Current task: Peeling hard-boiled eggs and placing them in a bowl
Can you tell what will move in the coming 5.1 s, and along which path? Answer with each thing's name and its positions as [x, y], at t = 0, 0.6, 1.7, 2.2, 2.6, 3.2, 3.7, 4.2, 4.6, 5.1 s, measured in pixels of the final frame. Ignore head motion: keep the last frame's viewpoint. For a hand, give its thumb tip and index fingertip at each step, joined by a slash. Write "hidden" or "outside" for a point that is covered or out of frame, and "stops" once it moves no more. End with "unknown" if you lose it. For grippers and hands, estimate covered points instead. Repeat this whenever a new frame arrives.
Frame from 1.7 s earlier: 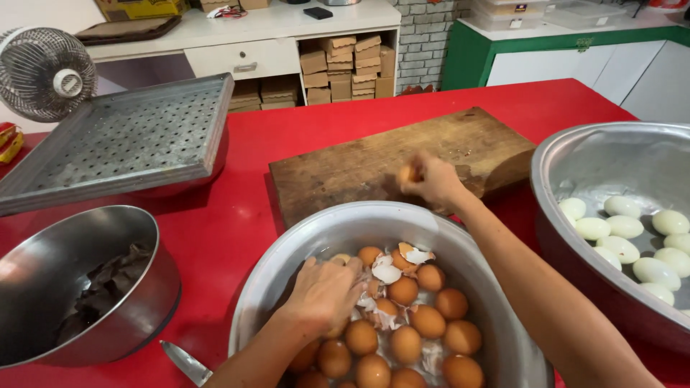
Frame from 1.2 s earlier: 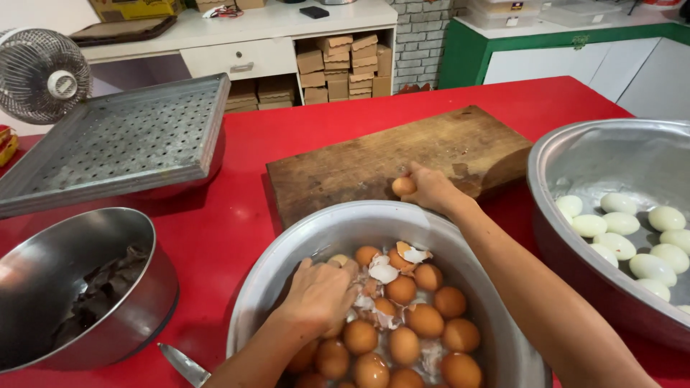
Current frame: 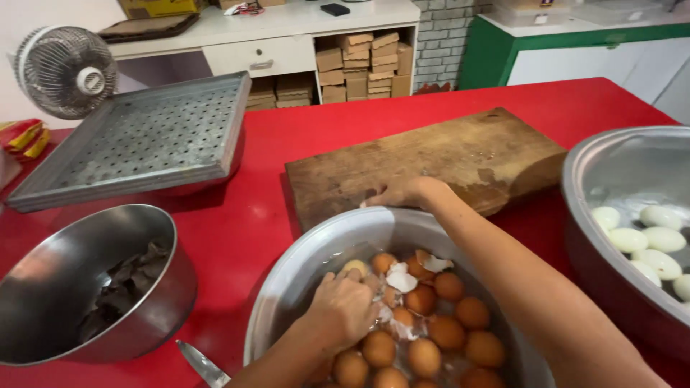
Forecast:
hard-boiled egg (brown shell, white inside): [369, 203] [395, 177] [402, 217] [391, 224] [392, 225] [391, 218] [393, 222] [387, 226] [370, 274] [378, 256]
left hand: [381, 305]/[372, 288] [381, 297]/[373, 286] [377, 287]/[372, 279] [377, 282]/[371, 280] [378, 286]/[370, 280] [376, 285]/[368, 284] [375, 282]/[369, 280] [380, 245]/[364, 237] [379, 294]/[369, 263] [389, 279]/[388, 241]
right hand: [361, 207]/[384, 203] [388, 195]/[386, 170] [397, 240]/[393, 198] [392, 242]/[384, 217] [388, 241]/[381, 214] [389, 232]/[385, 204] [392, 237]/[384, 229] [387, 244]/[379, 216] [401, 278]/[385, 249] [388, 244]/[383, 249]

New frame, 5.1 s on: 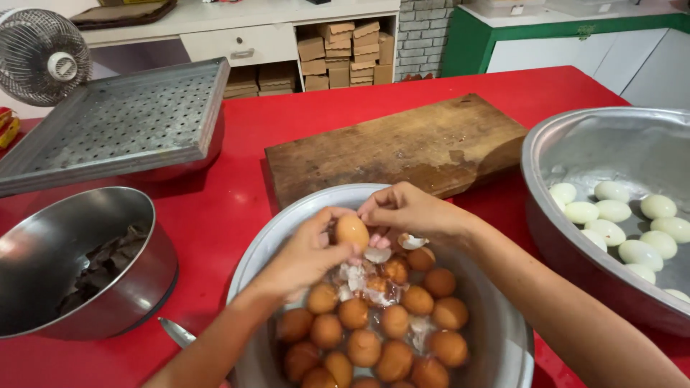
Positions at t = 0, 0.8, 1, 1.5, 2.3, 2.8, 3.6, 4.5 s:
hard-boiled egg (brown shell, white inside): [350, 232] [341, 222] [346, 225] [338, 225] [345, 242] [336, 232] [334, 234] [330, 236]
left hand: [360, 252]/[361, 218] [344, 215]/[349, 212] [340, 212]/[355, 223] [336, 215]/[345, 221] [348, 219]/[349, 262] [339, 203]/[342, 231] [332, 200]/[347, 227] [327, 200]/[343, 221]
right hand: [360, 220]/[356, 226] [349, 226]/[346, 213] [359, 218]/[354, 211] [349, 227]/[352, 215] [360, 242]/[349, 226] [347, 224]/[346, 217] [347, 220]/[341, 218] [339, 231]/[339, 220]

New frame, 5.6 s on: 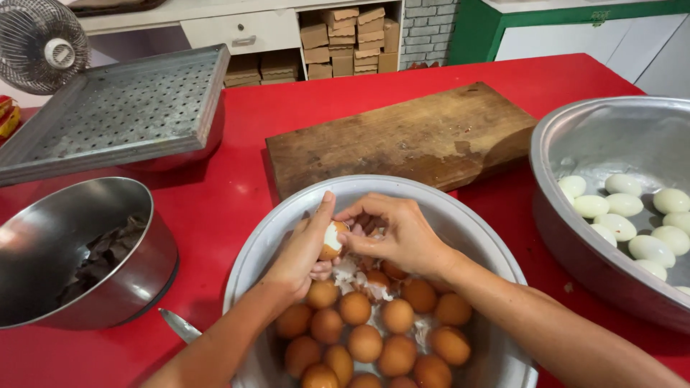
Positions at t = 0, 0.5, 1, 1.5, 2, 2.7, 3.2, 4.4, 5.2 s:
hard-boiled egg (brown shell, white inside): [332, 239] [335, 239] [336, 223] [325, 219] [330, 224] [342, 233] [336, 226] [336, 228] [330, 225]
left hand: [338, 191]/[349, 230] [333, 191]/[352, 238] [333, 194]/[337, 213] [312, 186]/[328, 208] [324, 184]/[338, 214] [333, 208]/[340, 222] [341, 194]/[357, 205] [330, 190]/[353, 208] [335, 197]/[342, 199]
right hand: [341, 240]/[341, 220] [358, 213]/[353, 209] [343, 216]/[345, 212] [353, 213]/[348, 208] [346, 218]/[342, 202] [338, 241]/[344, 227] [349, 222]/[346, 209] [345, 228]/[344, 211] [368, 210]/[366, 199]

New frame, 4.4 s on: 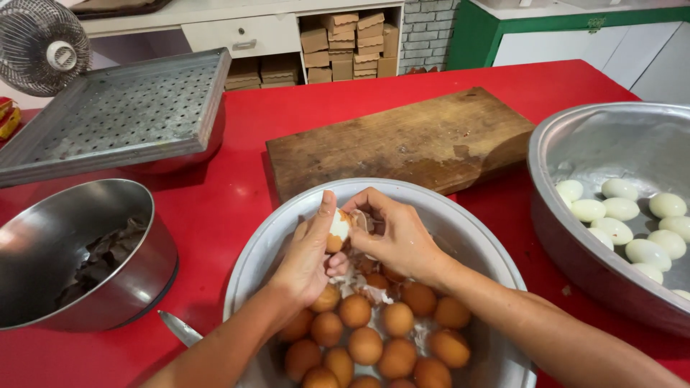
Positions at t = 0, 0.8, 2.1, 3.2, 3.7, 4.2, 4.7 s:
hard-boiled egg (brown shell, white inside): [336, 231] [331, 228] [339, 256] [336, 232] [331, 222] [331, 219] [337, 223]
left hand: [331, 194]/[354, 211] [336, 201]/[342, 203] [358, 228]/[350, 239] [351, 217]/[341, 218] [336, 215]/[330, 200] [332, 214]/[326, 201] [343, 204]/[342, 211]
right hand: [346, 231]/[345, 214] [369, 213]/[367, 203] [358, 225]/[356, 220] [356, 226]/[345, 213] [350, 216]/[357, 207] [353, 224]/[360, 198] [347, 220]/[354, 200]

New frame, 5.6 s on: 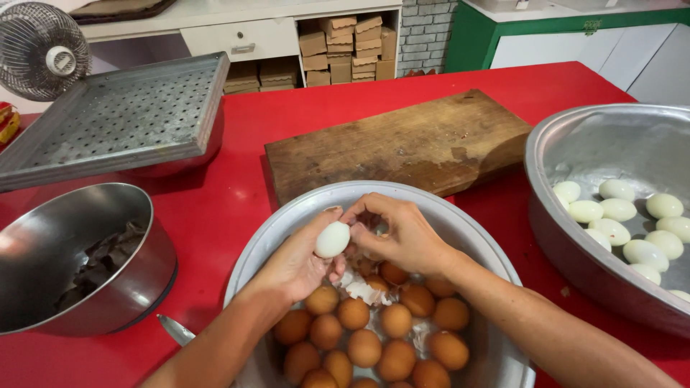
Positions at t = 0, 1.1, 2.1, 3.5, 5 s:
hard-boiled egg (brown shell, white inside): [332, 239] [351, 240] [577, 205] [580, 188] [580, 188]
brown hard-boiled egg: hidden hidden hidden [339, 204] [414, 153]
left hand: [346, 209]/[352, 231] [343, 226]/[354, 246] [315, 253]/[322, 239] [318, 249]/[312, 201] [325, 253]/[313, 197]
right hand: [353, 230]/[347, 223] [340, 262]/[331, 224] [563, 202]/[573, 207] [336, 212]/[335, 190] [407, 166]/[418, 142]

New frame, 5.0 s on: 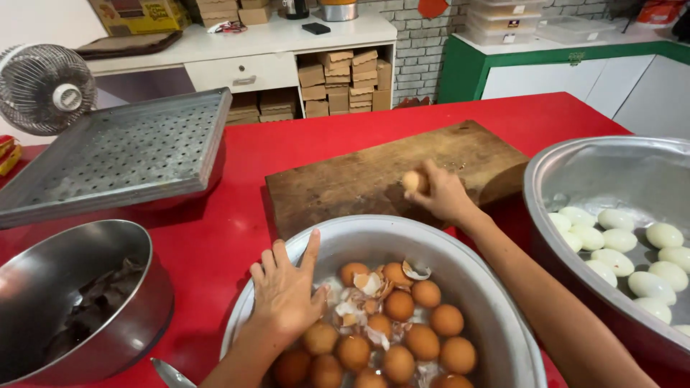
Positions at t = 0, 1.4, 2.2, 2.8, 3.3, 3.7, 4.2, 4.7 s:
brown hard-boiled egg: [414, 182] [417, 191] [425, 202] [430, 201] [409, 200] [354, 280] [341, 250] [346, 253]
left hand: [329, 287]/[315, 230] [325, 285]/[314, 232] [326, 285]/[315, 231] [328, 284]/[316, 232] [369, 261]/[357, 229] [354, 297]/[351, 266] [343, 239]/[358, 236] [356, 243]/[355, 236]
right hand: [407, 195]/[417, 172] [409, 205]/[410, 171] [420, 215]/[433, 195] [421, 214]/[432, 184] [402, 221]/[414, 187] [380, 293]/[377, 272] [351, 256]/[349, 242] [360, 253]/[358, 245]

